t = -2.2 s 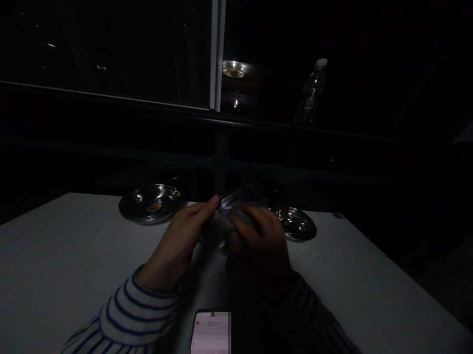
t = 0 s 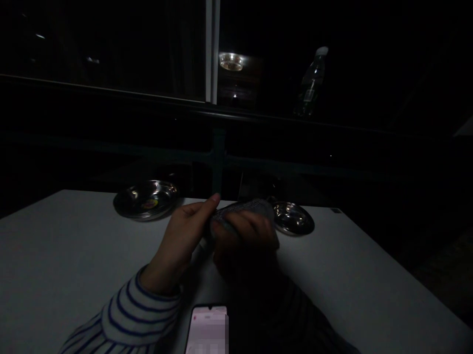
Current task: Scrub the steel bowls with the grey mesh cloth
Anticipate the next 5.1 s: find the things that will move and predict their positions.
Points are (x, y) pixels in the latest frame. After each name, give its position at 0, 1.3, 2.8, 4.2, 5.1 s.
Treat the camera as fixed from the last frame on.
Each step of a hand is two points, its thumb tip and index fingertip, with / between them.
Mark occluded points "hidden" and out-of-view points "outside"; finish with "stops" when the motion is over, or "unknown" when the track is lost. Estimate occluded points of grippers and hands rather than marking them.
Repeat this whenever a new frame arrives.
deep steel bowl: (225, 218) (225, 227) (224, 214) (235, 229) (228, 221)
left hand: (222, 198)/(216, 221) (217, 194)/(221, 215) (218, 197)/(218, 209) (232, 213)/(241, 217) (219, 197)/(215, 218)
right hand: (223, 239)/(216, 222) (236, 226)/(229, 212) (225, 243)/(218, 225) (259, 209)/(249, 198) (222, 242)/(214, 225)

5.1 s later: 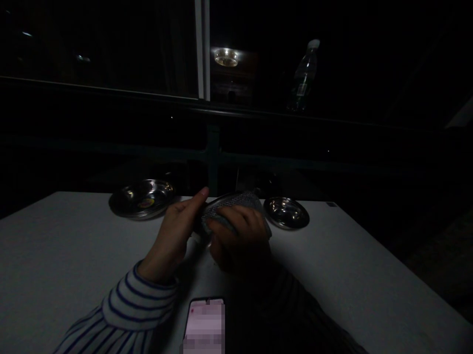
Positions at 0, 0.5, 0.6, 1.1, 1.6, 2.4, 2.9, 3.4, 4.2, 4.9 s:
deep steel bowl: (220, 216) (221, 220) (222, 224) (227, 222) (224, 220) (217, 221) (216, 215) (234, 218) (223, 218) (216, 213)
grey mesh cloth: (238, 206) (246, 207) (243, 203) (242, 201) (247, 202) (248, 205) (247, 203) (253, 196) (248, 199) (245, 206)
left hand: (210, 193)/(208, 214) (212, 194)/(210, 215) (210, 192)/(210, 216) (221, 205)/(227, 208) (209, 191)/(209, 208) (207, 193)/(211, 215) (205, 192)/(205, 214) (222, 204)/(231, 210) (206, 191)/(206, 208) (205, 192)/(203, 212)
right hand: (214, 236)/(207, 221) (214, 236)/(207, 222) (235, 218)/(227, 205) (241, 212)/(232, 200) (251, 206)/(242, 196) (217, 233)/(212, 218) (215, 238)/(206, 222) (260, 201)/(248, 191) (253, 206)/(243, 195) (211, 246)/(203, 232)

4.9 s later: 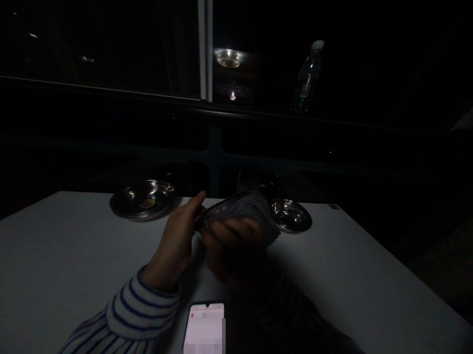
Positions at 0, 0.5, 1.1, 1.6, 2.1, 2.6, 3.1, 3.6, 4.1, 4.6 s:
deep steel bowl: (218, 216) (219, 218) (230, 225) (225, 227) (219, 223) (223, 225) (219, 216) (232, 225) (218, 225) (225, 219)
grey mesh cloth: (248, 209) (249, 210) (249, 204) (246, 204) (251, 206) (251, 206) (249, 211) (253, 202) (251, 206) (251, 200)
left hand: (207, 195)/(205, 215) (208, 194)/(211, 217) (224, 208)/(232, 215) (212, 195)/(212, 216) (215, 197)/(209, 219) (215, 198)/(214, 217) (210, 196)/(211, 221) (223, 202)/(231, 214) (217, 197)/(215, 220) (206, 191)/(211, 208)
right hand: (213, 250)/(205, 236) (212, 246)/(204, 230) (255, 211)/(243, 200) (248, 215)/(238, 203) (219, 243)/(213, 226) (231, 234)/(225, 220) (208, 254)/(200, 236) (257, 212)/(244, 195) (216, 242)/(212, 216) (260, 209)/(249, 192)

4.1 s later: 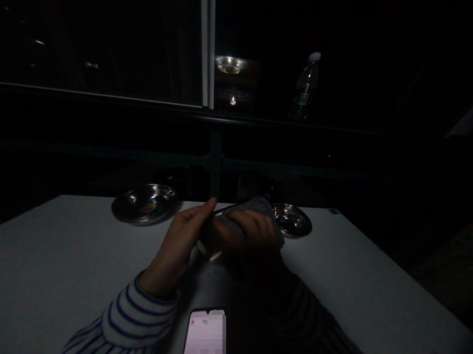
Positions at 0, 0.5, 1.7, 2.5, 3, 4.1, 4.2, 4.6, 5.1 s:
deep steel bowl: (219, 231) (226, 225) (222, 225) (226, 218) (228, 233) (224, 220) (222, 224) (226, 224) (232, 217)
left hand: (218, 202)/(216, 226) (208, 197)/(212, 213) (202, 195)/(204, 209) (218, 204)/(225, 220) (228, 216)/(235, 219) (217, 206)/(217, 218) (213, 204)/(214, 220) (207, 198)/(210, 219) (226, 215)/(224, 225)
right hand: (217, 247)/(213, 222) (260, 214)/(249, 197) (243, 242)/(234, 220) (228, 239)/(222, 221) (238, 230)/(231, 215) (223, 245)/(216, 225) (226, 243)/(218, 225) (250, 224)/(240, 209) (218, 245)/(211, 233)

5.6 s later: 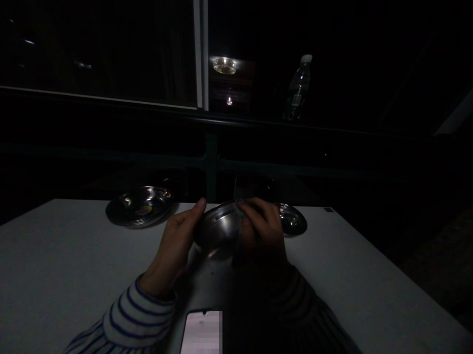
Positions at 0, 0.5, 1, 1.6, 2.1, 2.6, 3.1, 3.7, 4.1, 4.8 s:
deep steel bowl: (222, 231) (229, 219) (215, 228) (224, 220) (220, 224) (223, 218) (226, 226) (232, 229) (216, 236) (225, 216)
grey mesh cloth: (243, 211) (267, 220) (240, 213) (255, 228) (243, 212) (247, 215) (247, 213) (250, 207) (246, 210) (256, 222)
left hand: (207, 203)/(208, 227) (198, 205)/(213, 217) (205, 202)/(206, 221) (198, 201)/(202, 213) (202, 204)/(205, 215) (208, 209)/(202, 231) (210, 208)/(210, 223) (221, 216)/(228, 218) (212, 207)/(207, 232) (191, 197)/(205, 200)
right hand: (248, 219)/(237, 205) (270, 202)/(259, 193) (224, 237)/(217, 218) (264, 208)/(253, 199) (251, 219)/(237, 207) (215, 249)/(208, 229) (252, 213)/(243, 198) (251, 216)/(239, 203) (219, 237)/(211, 219) (264, 203)/(253, 192)

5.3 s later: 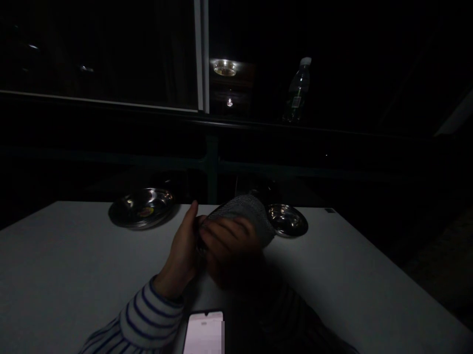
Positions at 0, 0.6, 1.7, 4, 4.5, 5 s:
deep steel bowl: (214, 226) (222, 234) (215, 238) (204, 210) (204, 211) (217, 210)
grey mesh cloth: (244, 213) (243, 209) (243, 216) (231, 223) (232, 214) (235, 215)
left hand: (202, 204)/(205, 227) (206, 204)/(211, 222) (206, 204)/(211, 227) (181, 195)/(191, 188) (182, 202)/(192, 191) (207, 208)/(220, 208)
right hand: (206, 251)/(199, 231) (232, 227)/(224, 209) (210, 249)/(203, 229) (232, 236)/(230, 212) (223, 243)/(208, 229) (210, 247)/(202, 231)

